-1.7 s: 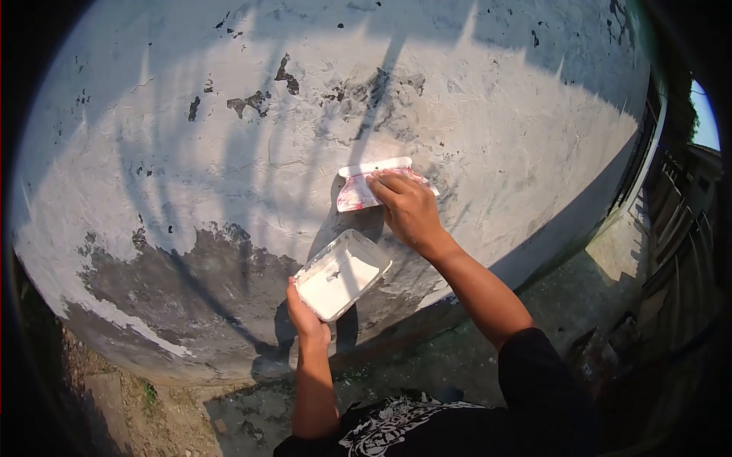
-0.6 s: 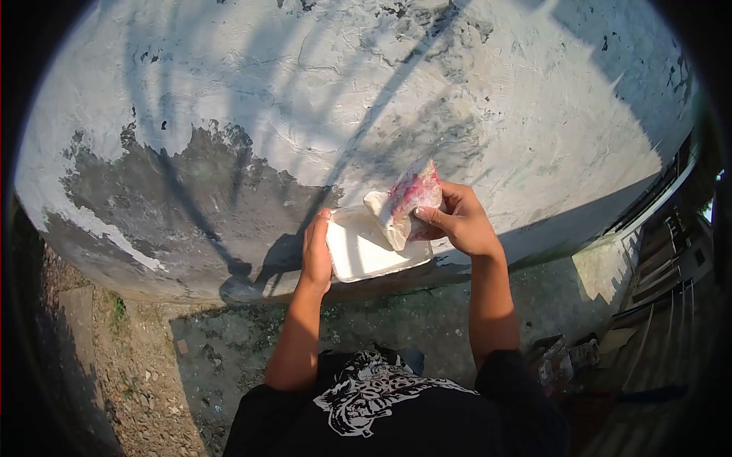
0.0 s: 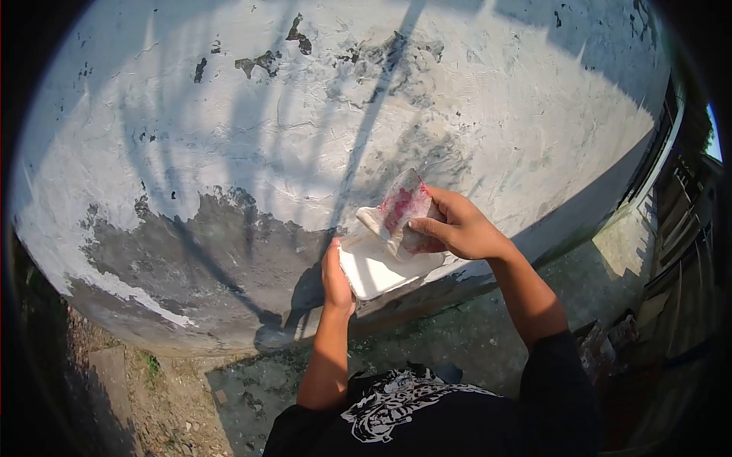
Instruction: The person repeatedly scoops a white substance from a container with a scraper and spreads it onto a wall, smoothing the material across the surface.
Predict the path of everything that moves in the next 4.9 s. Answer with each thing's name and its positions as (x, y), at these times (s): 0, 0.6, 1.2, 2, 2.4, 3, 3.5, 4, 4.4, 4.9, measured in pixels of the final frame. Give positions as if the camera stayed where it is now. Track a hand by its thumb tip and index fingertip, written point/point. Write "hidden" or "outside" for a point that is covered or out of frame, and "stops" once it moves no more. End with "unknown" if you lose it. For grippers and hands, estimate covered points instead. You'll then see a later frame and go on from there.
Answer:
clear plastic container of white putty: (383, 266) (348, 213) (343, 228) (336, 246) (335, 248) (337, 251) (320, 252) (323, 268) (316, 294) (299, 311)
pink patterned flat scraper: (400, 211) (403, 51) (416, 44) (351, 111) (367, 131) (372, 131) (342, 104) (437, 61) (332, 156) (378, 140)
left hand: (331, 242)/(353, 236) (287, 212)/(312, 199) unknown
right hand: (414, 223)/(404, 213) (410, 67)/(398, 40) (421, 60)/(411, 34) (354, 132)/(339, 111) (370, 155)/(353, 135) (387, 148)/(371, 128) (345, 125)/(329, 104) (440, 87)/(436, 67) (363, 176)/(350, 157) (388, 165)/(380, 141)

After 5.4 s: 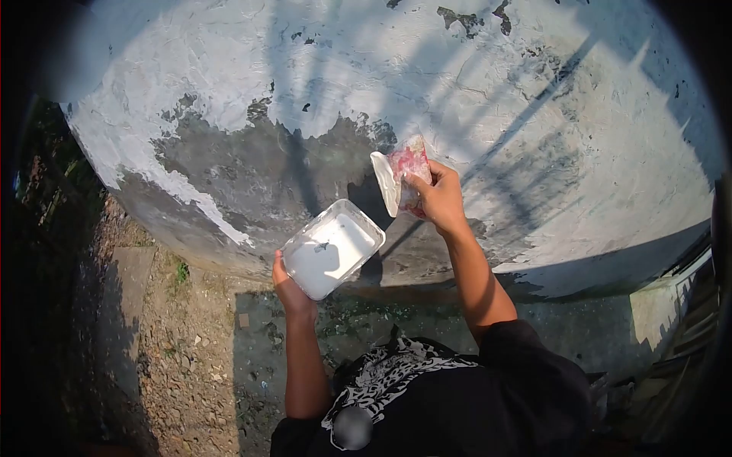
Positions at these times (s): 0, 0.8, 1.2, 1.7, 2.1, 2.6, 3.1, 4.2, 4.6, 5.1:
clear plastic container of white putty: (332, 249) (271, 238) (258, 221) (241, 224) (243, 236) (271, 239) (300, 231) (326, 225) (324, 219) (328, 206)
pink patterned flat scraper: (401, 176) (268, 185) (233, 200) (225, 214) (243, 207) (284, 220) (293, 225) (346, 241) (326, 232) (331, 264)
left hand: (276, 254)/(294, 242) (232, 241)/(245, 237) (224, 216)/(238, 213) (224, 201)/(235, 203) (230, 208)/(246, 213) (248, 213)/(261, 219) (270, 207)/(286, 211) (296, 199)/(311, 206) (293, 196)/(309, 202) (292, 187)/(310, 191)
right hand: (407, 177)/(404, 169) (277, 178)/(276, 174) (246, 196)/(237, 191) (235, 214)/(236, 210) (245, 206)/(251, 209) (287, 222)/(297, 213) (303, 246)/(299, 229) (348, 255)/(352, 247) (328, 252)/(330, 240) (325, 285)/(321, 270)

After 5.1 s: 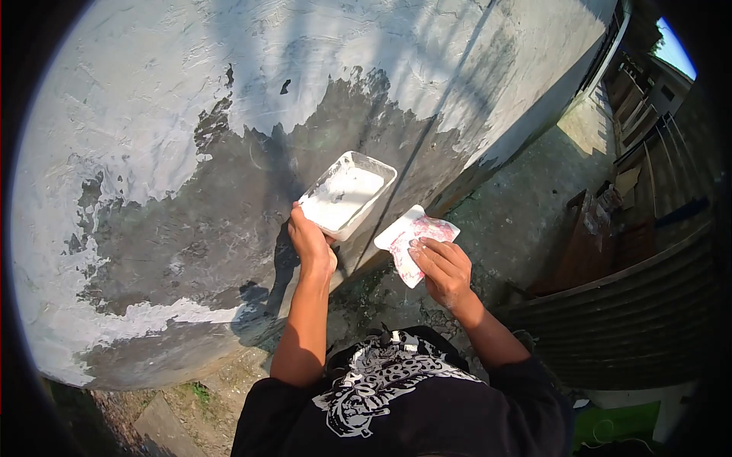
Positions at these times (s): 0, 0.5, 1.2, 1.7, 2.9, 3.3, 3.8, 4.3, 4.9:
clear plastic container of white putty: (348, 195) (363, 206) (361, 206) (377, 223) (275, 271) (274, 275) (271, 266) (270, 269) (274, 257)
pink patterned flat scraper: (414, 241) (455, 197) (435, 221) (426, 210) (386, 121) (344, 177) (344, 147) (375, 105) (413, 97)
left hand: (292, 204)/(311, 196) (313, 211)/(328, 204) (309, 218)/(324, 211) (332, 228)/(342, 222) (232, 295)/(246, 275) (226, 299)/(240, 277) (225, 291)/(238, 268) (223, 294)/(237, 271) (225, 281)/(239, 256)
right hand: (423, 265)/(413, 255) (468, 211)/(464, 207) (453, 235)/(450, 221) (426, 189)/(426, 178) (384, 149)/(393, 129) (333, 201)/(334, 180) (335, 173)/(336, 149) (352, 133)/(365, 106) (413, 119)/(423, 99)

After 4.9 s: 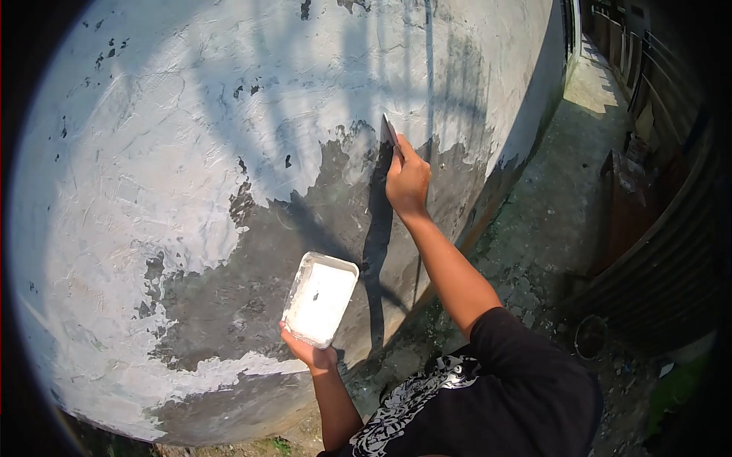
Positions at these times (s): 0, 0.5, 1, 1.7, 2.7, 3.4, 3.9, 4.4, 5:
clear plastic container of white putty: (320, 299) (324, 300) (332, 297) (334, 297) (342, 292) (361, 293) (371, 286) (311, 318) (318, 310)
pink patterned flat scraper: (391, 134) (389, 137) (344, 195) (367, 210) (356, 304) (386, 251) (387, 220) (331, 181) (367, 181)
left hand: (281, 326)/(291, 304) (283, 326)/(296, 304) (292, 320)/(304, 301) (292, 323)/(303, 308) (307, 309)/(320, 302) (322, 306)/(332, 296) (326, 302)/(338, 292) (273, 347)/(283, 329) (279, 337)/(291, 315)
right hand: (398, 152)/(400, 132) (395, 162)/(391, 143) (365, 212)/(358, 194) (377, 218)/(372, 209) (367, 299)/(353, 302) (390, 235)/(383, 229) (405, 213)/(395, 205) (329, 205)/(324, 185) (374, 209)/(372, 186)

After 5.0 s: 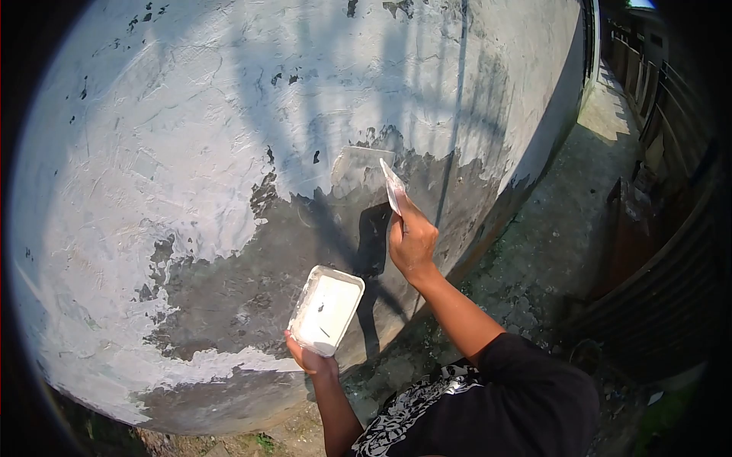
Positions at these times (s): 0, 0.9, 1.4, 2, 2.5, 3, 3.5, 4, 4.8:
clear plastic container of white putty: (326, 311) (320, 315) (312, 317) (312, 321) (327, 314) (320, 318) (318, 317) (320, 316) (314, 328)
pink patterned flat scraper: (393, 186) (362, 180) (379, 142) (400, 151) (380, 196) (338, 175) (339, 160) (348, 142) (364, 170)
left hand: (283, 334)/(298, 314) (280, 334)/(294, 315) (272, 339)/(283, 320) (275, 342)/(287, 323) (289, 333)/(302, 314) (286, 336)/(298, 319) (282, 339)/(294, 318) (278, 331)/(295, 313) (269, 329)/(289, 316)
right hand: (398, 215)/(399, 192) (355, 209)/(352, 185) (385, 173)/(383, 146) (405, 182)/(404, 159) (396, 221)/(389, 201) (337, 203)/(338, 176) (343, 184)/(331, 162) (361, 177)/(347, 150) (365, 204)/(362, 182)

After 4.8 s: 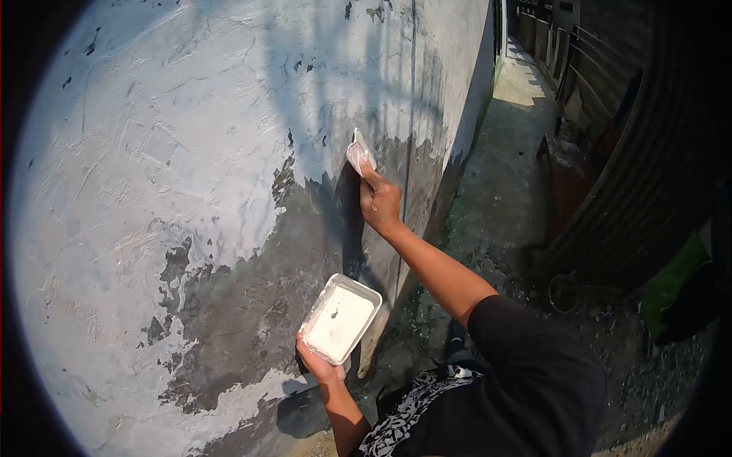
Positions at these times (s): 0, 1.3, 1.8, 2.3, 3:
clear plastic container of white putty: (340, 319) (413, 228) (414, 222) (409, 249) (388, 260)
pink patterned flat scraper: (360, 152) (438, 169) (425, 226) (419, 191) (437, 161)
left hand: (295, 336)/(309, 317) (378, 242)/(384, 235) (390, 230)/(393, 226) (376, 261)/(377, 258) (363, 282)/(366, 271)
right hand: (365, 182)/(361, 162) (452, 163)/(443, 157) (439, 216)/(434, 215) (429, 188)/(420, 187) (441, 161)/(437, 160)

